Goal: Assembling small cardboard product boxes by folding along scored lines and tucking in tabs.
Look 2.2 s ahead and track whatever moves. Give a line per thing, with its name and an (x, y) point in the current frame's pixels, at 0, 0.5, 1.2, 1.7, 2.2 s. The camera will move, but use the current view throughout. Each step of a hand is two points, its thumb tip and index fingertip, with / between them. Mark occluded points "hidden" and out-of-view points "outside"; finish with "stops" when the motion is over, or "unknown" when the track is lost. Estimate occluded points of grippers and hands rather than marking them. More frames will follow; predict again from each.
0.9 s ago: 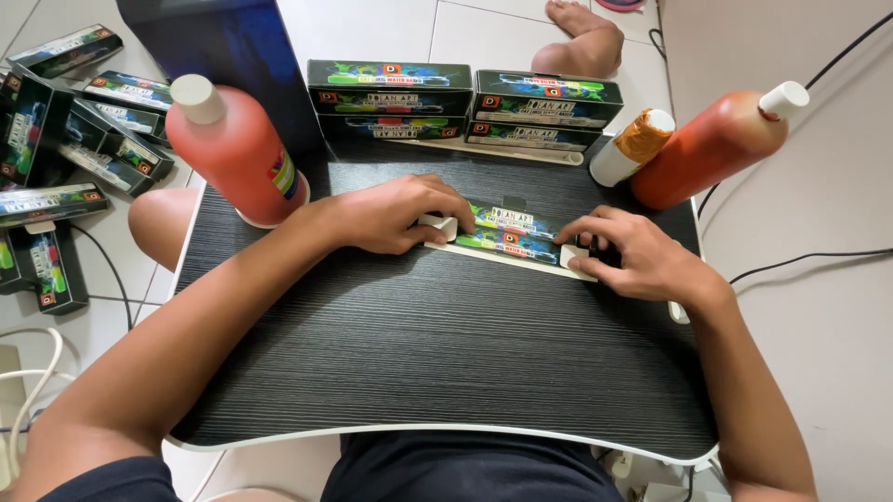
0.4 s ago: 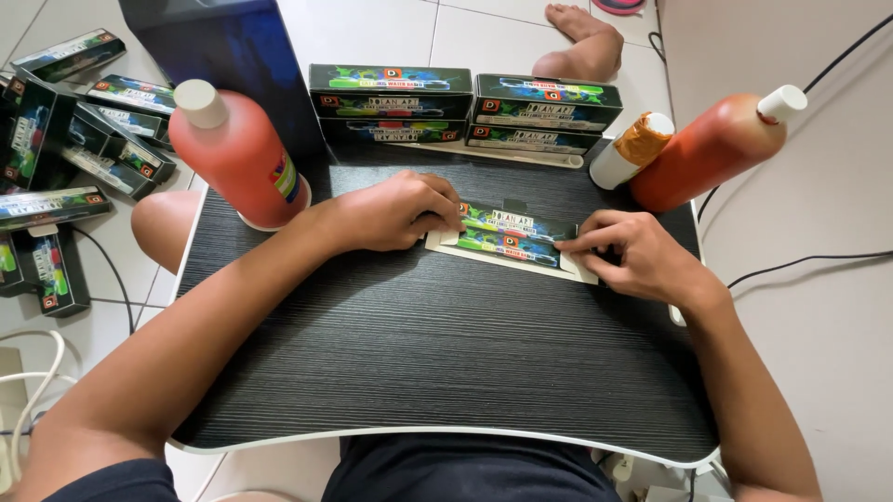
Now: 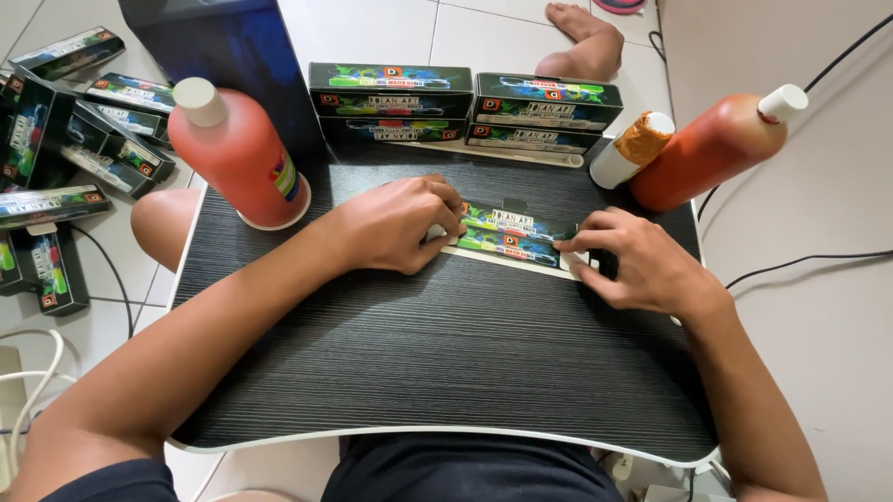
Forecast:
left hand: (440, 241)/(442, 245) (452, 238)/(455, 222) (446, 244)/(437, 229) (453, 208)/(468, 194) (452, 205)/(453, 186)
right hand: (577, 269)/(573, 258) (569, 263)/(575, 250) (572, 275)/(579, 254) (582, 239)/(570, 208) (576, 239)/(576, 215)

